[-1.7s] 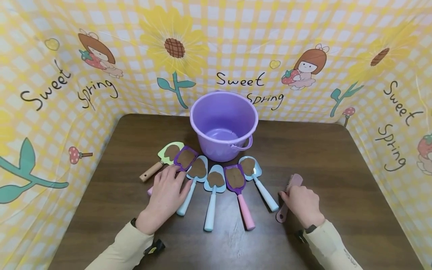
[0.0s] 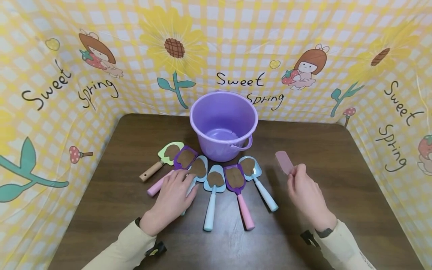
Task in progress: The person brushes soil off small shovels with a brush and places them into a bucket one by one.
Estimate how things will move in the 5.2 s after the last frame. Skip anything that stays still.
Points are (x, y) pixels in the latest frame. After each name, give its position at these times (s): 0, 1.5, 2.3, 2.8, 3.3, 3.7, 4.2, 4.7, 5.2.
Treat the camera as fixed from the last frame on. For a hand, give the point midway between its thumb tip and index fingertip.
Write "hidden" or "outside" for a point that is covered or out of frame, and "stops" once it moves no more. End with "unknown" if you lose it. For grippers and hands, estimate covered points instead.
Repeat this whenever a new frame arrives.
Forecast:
pink cleaning brush: (288, 167) (281, 169) (281, 173) (282, 170) (277, 167) (265, 172) (261, 174) (265, 170) (265, 169)
light blue shovel: (257, 181) (255, 177) (259, 176) (258, 176) (251, 172) (245, 174) stops
brown soil clump: (248, 167) (248, 167) (259, 165) (263, 164) (258, 163) (256, 163) (254, 164) stops
left hand: (190, 182) (258, 188) (258, 190) (250, 184) (237, 181) (229, 180) stops
right hand: (283, 174) (279, 178) (279, 183) (279, 179) (273, 178) (263, 182) (260, 185) (263, 182) (263, 182)

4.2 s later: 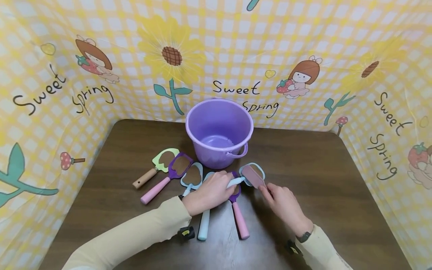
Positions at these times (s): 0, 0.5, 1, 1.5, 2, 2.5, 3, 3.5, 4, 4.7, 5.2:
pink cleaning brush: (257, 181) (261, 177) (260, 176) (258, 178) (257, 179) (264, 174) (270, 173) (266, 175) (267, 173) (269, 174) (276, 172)
brown soil clump: (250, 171) (248, 171) (248, 171) (249, 171) (251, 170) (253, 170) (256, 171) (256, 173) (256, 172) (259, 172) (264, 170)
right hand: (256, 192) (259, 189) (259, 189) (256, 189) (256, 190) (261, 186) (265, 184) (264, 187) (263, 186) (265, 186) (272, 183)

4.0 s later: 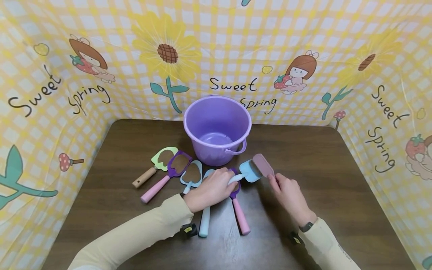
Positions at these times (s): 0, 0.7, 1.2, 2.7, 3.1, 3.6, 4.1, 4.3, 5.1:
pink cleaning brush: (266, 170) (268, 170) (275, 168) (263, 175) (269, 172) (268, 173) (258, 176) (265, 171) (258, 175)
brown soil clump: (255, 169) (258, 168) (266, 168) stops
right hand: (262, 182) (264, 182) (271, 179) (261, 187) (264, 183) (263, 185) (256, 186) (261, 183) (256, 185)

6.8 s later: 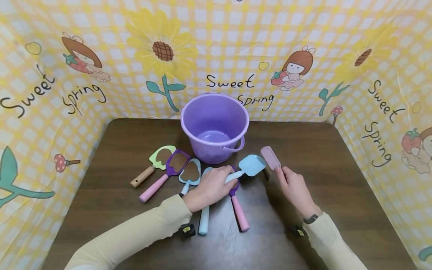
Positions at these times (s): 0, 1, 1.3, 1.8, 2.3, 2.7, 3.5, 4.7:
pink cleaning brush: (273, 162) (264, 166) (259, 170) (265, 167) (266, 165) (258, 167) (263, 164) (258, 169)
right hand: (269, 173) (260, 176) (255, 179) (263, 178) (263, 176) (256, 179) (261, 176) (257, 179)

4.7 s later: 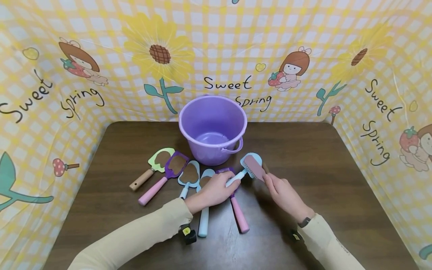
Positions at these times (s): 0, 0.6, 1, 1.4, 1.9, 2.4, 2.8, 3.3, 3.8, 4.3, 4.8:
pink cleaning brush: (257, 170) (263, 166) (264, 166) (270, 164) (280, 161) (276, 164) (276, 166) (273, 168) (270, 169) stops
light blue shovel: (243, 173) (244, 172) (244, 172) (245, 172) (248, 166) (225, 127) (213, 119) (213, 136) (205, 130) hidden hidden
left hand: (230, 183) (231, 182) (231, 181) (232, 182) (229, 178) (209, 135) (197, 126) (199, 129) (201, 129) (197, 133) (201, 131)
right hand: (256, 180) (262, 177) (261, 178) (266, 174) (277, 173) (274, 175) (274, 177) (270, 178) (269, 180) stops

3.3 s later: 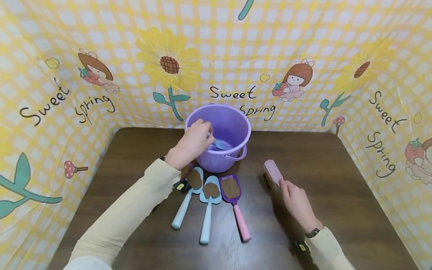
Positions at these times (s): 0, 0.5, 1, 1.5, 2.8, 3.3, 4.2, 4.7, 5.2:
pink cleaning brush: (276, 175) (273, 177) (271, 177) (270, 176) (268, 178) (268, 180) (269, 179) (265, 178) (259, 181)
light blue shovel: (217, 143) (210, 136) hidden hidden (202, 143) stops
purple shovel with pink handle: (235, 204) (235, 204) (235, 204) (235, 204) (236, 201) (236, 201) (242, 192) (236, 189) (232, 185)
left hand: (204, 135) (206, 135) (202, 139) (206, 136) (233, 210) (235, 211) (232, 202) (226, 192) (217, 190)
right hand: (274, 185) (272, 188) (270, 188) (269, 187) (268, 190) (267, 190) (270, 190) (266, 190) (259, 191)

